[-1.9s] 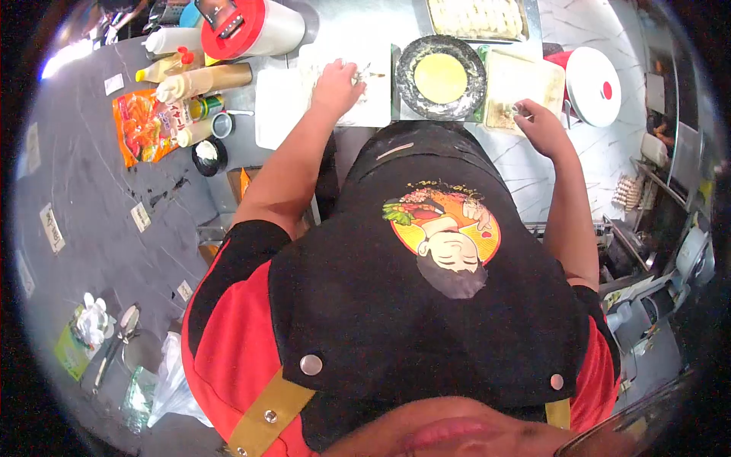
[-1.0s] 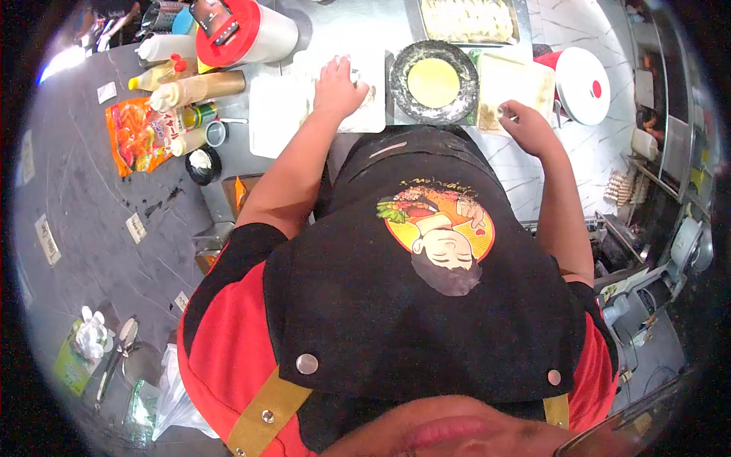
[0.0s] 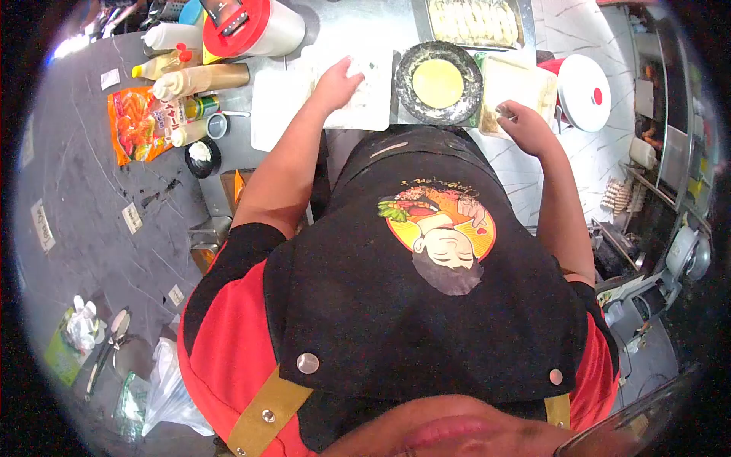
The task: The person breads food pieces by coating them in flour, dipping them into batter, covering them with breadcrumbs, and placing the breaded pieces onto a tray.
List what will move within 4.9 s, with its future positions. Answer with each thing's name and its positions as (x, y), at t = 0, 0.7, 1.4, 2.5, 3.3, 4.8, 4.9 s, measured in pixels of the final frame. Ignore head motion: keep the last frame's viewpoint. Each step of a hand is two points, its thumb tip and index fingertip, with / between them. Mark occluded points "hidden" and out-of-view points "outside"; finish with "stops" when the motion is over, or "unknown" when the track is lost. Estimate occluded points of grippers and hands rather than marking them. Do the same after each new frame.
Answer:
long coated food piece: hidden hidden hidden hidden (460, 81) (438, 81) (439, 81)
left hand: (361, 75)/(354, 64) (351, 82)/(341, 70) (349, 72)/(339, 62) (368, 78)/(361, 67) (449, 87)/(441, 74) (429, 82)/(425, 75) (418, 87)/(415, 87)
right hand: (501, 120)/(502, 112) (503, 123)/(505, 116) (511, 127)/(513, 118) (534, 104)/(538, 111) (609, 176)/(616, 149) (561, 142)/(556, 131) (552, 137)/(550, 126)

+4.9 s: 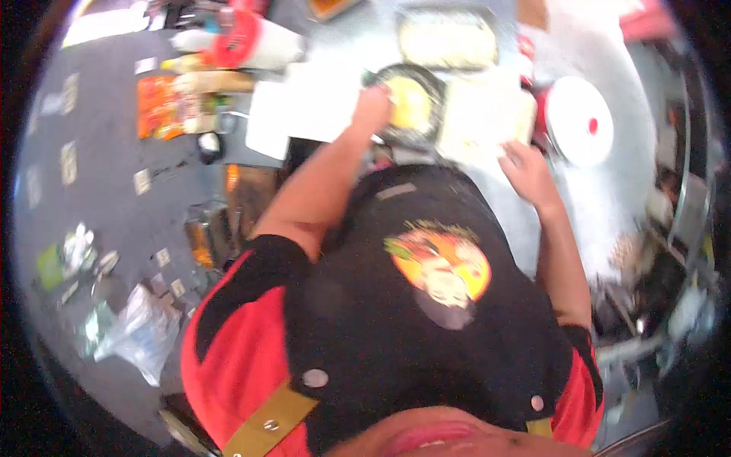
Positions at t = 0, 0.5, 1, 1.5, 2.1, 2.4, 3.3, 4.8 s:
left hand: (384, 106)/(383, 107) (383, 102)/(383, 99) (388, 100)/(384, 92) (392, 103)/(388, 96) (380, 97)/(374, 88) (381, 99)/(376, 90) (439, 108)/(437, 90) (321, 111)/(324, 103)
right hand: (504, 157)/(504, 145) (461, 136)/(456, 128) (481, 120)/(486, 98) (456, 134)/(457, 99) (461, 128)/(457, 112) (458, 122)/(456, 121) (479, 130)/(491, 104) (455, 140)/(471, 121)

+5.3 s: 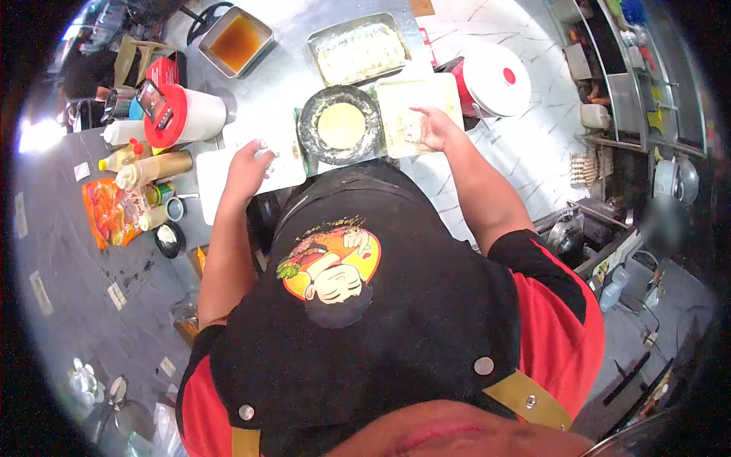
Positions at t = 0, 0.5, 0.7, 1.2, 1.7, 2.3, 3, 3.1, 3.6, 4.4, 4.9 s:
left hand: (272, 154)/(271, 146) (281, 149)/(280, 142) (281, 148)/(281, 141) (265, 157)/(267, 151) (251, 165)/(253, 160) (289, 160)/(287, 157) (307, 187)/(306, 183) (309, 187)/(307, 184) (313, 188)/(306, 184) (269, 276)/(267, 265) (257, 332)/(255, 322)
right hand: (411, 107)/(400, 112) (405, 102)/(399, 108) (405, 108)/(403, 113) (395, 135)/(409, 115) (411, 100)/(403, 102) (415, 99)/(409, 108) (406, 112)/(400, 118) (415, 107)/(408, 110) (419, 118)/(421, 103) (414, 109)/(412, 105) (400, 106)/(406, 103)

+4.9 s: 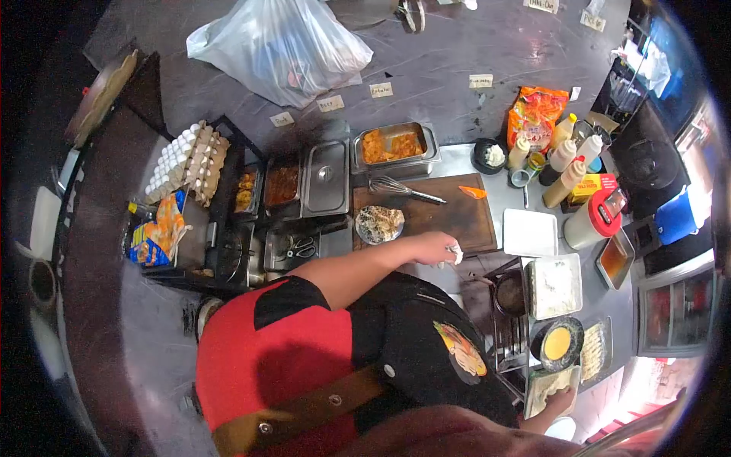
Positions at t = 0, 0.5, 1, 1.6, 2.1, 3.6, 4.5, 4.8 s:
left hand: (455, 261)/(456, 258) (479, 305)/(479, 299) (493, 339)/(495, 335) (507, 350)/(506, 344) (493, 340)/(495, 332) (361, 187)/(368, 183) (349, 188)/(356, 186) (346, 185)/(352, 185)
right hand: (568, 384)/(565, 386) (561, 392)/(559, 395) (563, 398)/(561, 395) (563, 400)/(563, 396) (557, 399)/(562, 389) outside outside outside

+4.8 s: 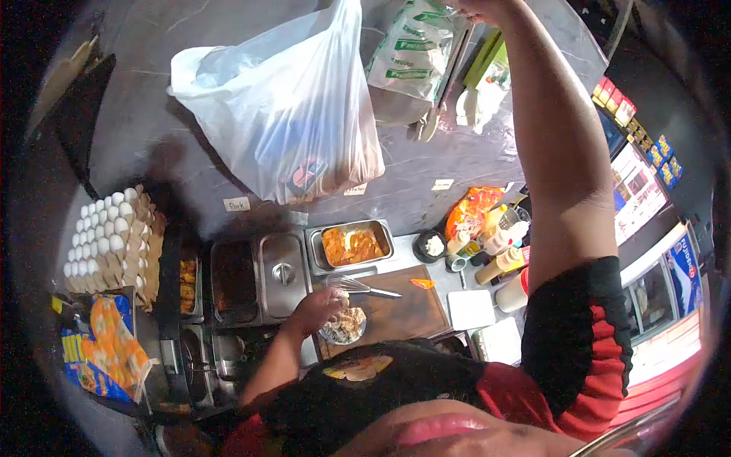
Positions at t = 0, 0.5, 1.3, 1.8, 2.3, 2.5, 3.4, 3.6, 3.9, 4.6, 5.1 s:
clear plastic sheet: hidden hidden hidden hidden hidden hidden (593, 353) (568, 365) (554, 377) (556, 378) (548, 366)
left hand: (344, 303)/(345, 299) (350, 301)/(350, 298) (350, 300)/(349, 295) (349, 299)/(348, 294) (360, 297)/(358, 292) (380, 298)/(382, 294) (515, 361)/(513, 360) (521, 365)/(519, 364) (521, 365)/(518, 363) (514, 370)/(510, 367) (512, 370)/(508, 367)
right hand: (440, 4)/(441, 4) outside/(436, 2) outside outside outside (633, 93)/(627, 96) (589, 373)/(587, 373) (561, 382)/(558, 383) (548, 395)/(548, 397) (547, 370)/(545, 372) (550, 374)/(547, 374)

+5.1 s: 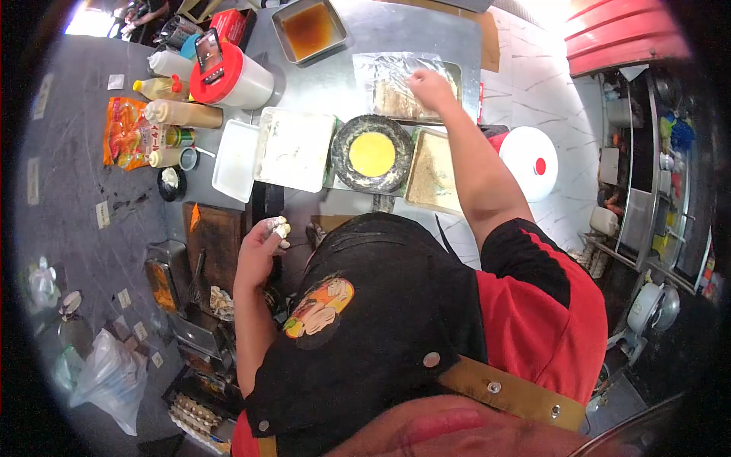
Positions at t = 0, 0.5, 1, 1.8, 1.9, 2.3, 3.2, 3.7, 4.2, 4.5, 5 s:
long coated food piece: hidden hidden hidden hidden hidden hidden hidden hidden (434, 184) (443, 183) (402, 102)
clear plastic sheet: (394, 78) (402, 83) (413, 86) (418, 83) (423, 83) (428, 81) (420, 89) stops
left hand: (281, 231)/(283, 220) (282, 228)/(284, 216) (286, 230)/(289, 220) (285, 237)/(287, 227) (286, 237)/(288, 227) (292, 225)/(294, 215) (294, 230)/(296, 220) (284, 224)/(288, 213) (259, 202)/(266, 195) (232, 204)/(239, 197) (255, 195)/(262, 186)
right hand: (412, 82)/(414, 81) (444, 80)/(448, 81) (457, 84)/(462, 84) (456, 79)/(469, 82) (469, 77)/(481, 82) (394, 108)/(393, 95) (396, 113)/(400, 87) (422, 118)/(424, 115) (436, 186)/(444, 180) (449, 172)/(446, 168) (407, 90)/(405, 90)

